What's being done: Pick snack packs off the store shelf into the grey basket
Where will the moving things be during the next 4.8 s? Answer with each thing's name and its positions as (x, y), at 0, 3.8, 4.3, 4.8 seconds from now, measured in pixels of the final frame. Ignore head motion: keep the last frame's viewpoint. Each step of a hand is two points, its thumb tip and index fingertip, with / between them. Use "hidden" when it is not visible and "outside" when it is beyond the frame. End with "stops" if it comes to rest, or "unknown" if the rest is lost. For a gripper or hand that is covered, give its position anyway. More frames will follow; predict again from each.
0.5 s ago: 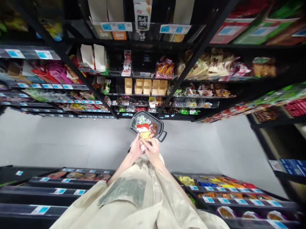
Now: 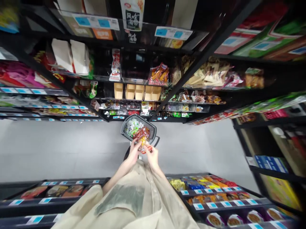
white and black seaweed snack pack: hidden (136, 134) (140, 130) (145, 123)
right hand: (144, 146)/(143, 146) (140, 131)/(142, 132) unknown

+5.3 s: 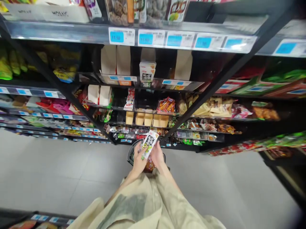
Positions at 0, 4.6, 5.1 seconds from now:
white and black seaweed snack pack: hidden (140, 159) (147, 155)
left hand: (145, 153)/(147, 147) (142, 200)/(138, 193) unknown
right hand: (157, 141)/(149, 139) (140, 161)/(141, 161) unknown

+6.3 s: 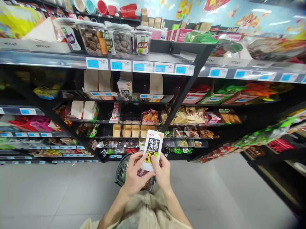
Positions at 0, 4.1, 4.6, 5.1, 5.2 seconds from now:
left hand: (152, 171)/(147, 156) (123, 191)/(123, 190) (139, 203)/(138, 204) unknown
right hand: (151, 156)/(150, 155) (163, 193)/(162, 194) (168, 168)/(167, 168) (160, 166)/(159, 165) (158, 167)/(157, 166)

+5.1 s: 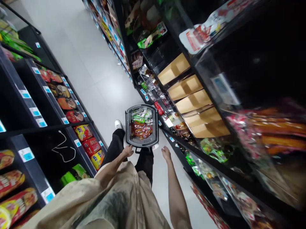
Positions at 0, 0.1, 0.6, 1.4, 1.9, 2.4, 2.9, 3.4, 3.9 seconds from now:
right hand: (163, 149)/(163, 146) (160, 145)/(161, 143) (155, 143)/(157, 142) (152, 127)/(158, 126) (153, 126)/(156, 126) (153, 125)/(158, 124) (151, 122)/(157, 119) unknown

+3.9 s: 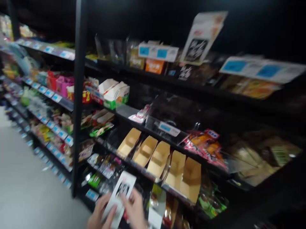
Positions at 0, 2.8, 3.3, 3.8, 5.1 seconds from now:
white and black seaweed snack pack: (120, 197) (215, 30) hidden hidden hidden
right hand: (123, 189)/(122, 180) (222, 19)/(226, 23) unknown

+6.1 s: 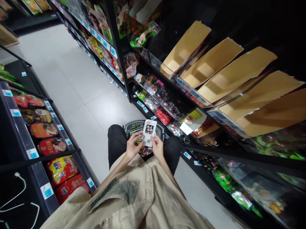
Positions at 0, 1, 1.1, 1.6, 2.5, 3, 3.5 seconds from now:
white and black seaweed snack pack: (149, 132) (147, 145) (146, 146) (152, 137) outside hidden hidden
left hand: (143, 141)/(144, 136) (147, 151)/(147, 143) (147, 147)/(149, 144) (148, 142)/(150, 140) outside unknown
right hand: (151, 137)/(149, 137) (147, 146)/(148, 146) (147, 146)/(147, 146) (157, 137)/(163, 134) unknown

